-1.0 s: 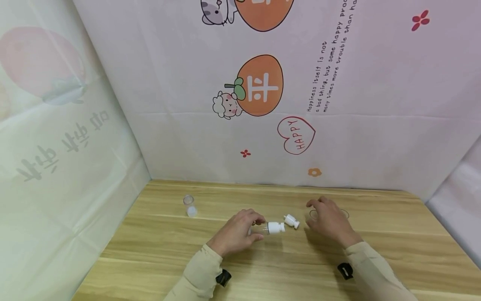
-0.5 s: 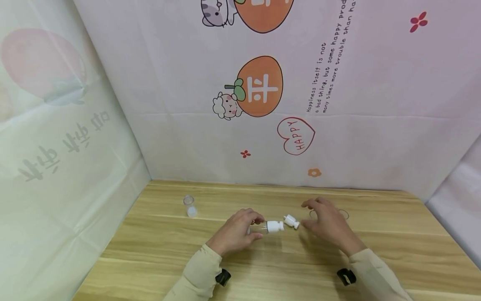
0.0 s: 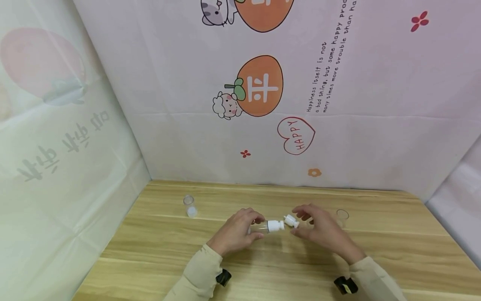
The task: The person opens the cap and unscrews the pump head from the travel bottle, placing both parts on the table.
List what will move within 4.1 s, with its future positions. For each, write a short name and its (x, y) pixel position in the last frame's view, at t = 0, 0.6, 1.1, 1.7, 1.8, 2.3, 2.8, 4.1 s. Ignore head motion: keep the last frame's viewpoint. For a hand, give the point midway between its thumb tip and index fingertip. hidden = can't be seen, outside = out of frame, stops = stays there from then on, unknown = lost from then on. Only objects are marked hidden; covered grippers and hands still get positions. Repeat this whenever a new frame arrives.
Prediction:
right hand: (297, 222) (286, 227) (282, 226) stops

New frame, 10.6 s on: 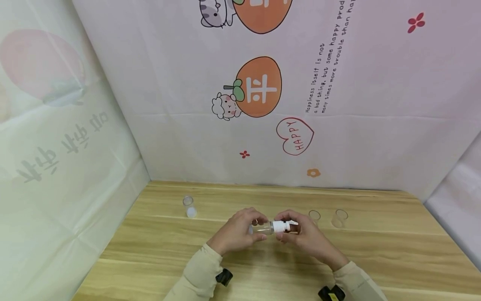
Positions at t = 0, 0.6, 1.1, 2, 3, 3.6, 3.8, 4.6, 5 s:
clear travel bottle: (261, 228) (261, 229) (260, 228) (260, 228) (247, 224) (241, 219) stops
white pump head: (281, 227) (281, 226) (281, 225) (283, 225) (276, 222) (266, 221) (263, 220) (260, 219) (259, 218)
left hand: (272, 230) (272, 230) (271, 229) (271, 230) (258, 225) (251, 218) stops
right hand: (280, 230) (280, 225) (280, 225) (281, 227) (276, 222) (266, 222) (263, 220) stops

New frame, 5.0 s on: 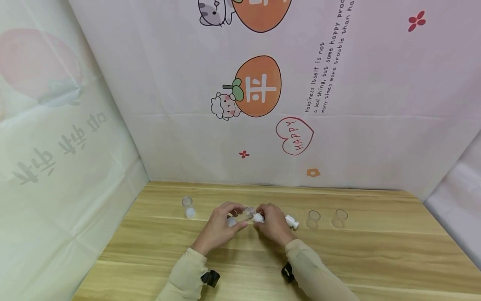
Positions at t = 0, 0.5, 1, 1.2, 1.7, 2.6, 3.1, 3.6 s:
clear travel bottle: (241, 217) (241, 217) (241, 217) (241, 217) (241, 217) (231, 211) (224, 209) (222, 211)
left hand: (251, 216) (251, 216) (251, 215) (251, 215) (251, 216) (241, 209) (232, 207) (228, 207)
right hand: (260, 219) (259, 218) (259, 216) (259, 216) (259, 218) (268, 218) (275, 221) (279, 226)

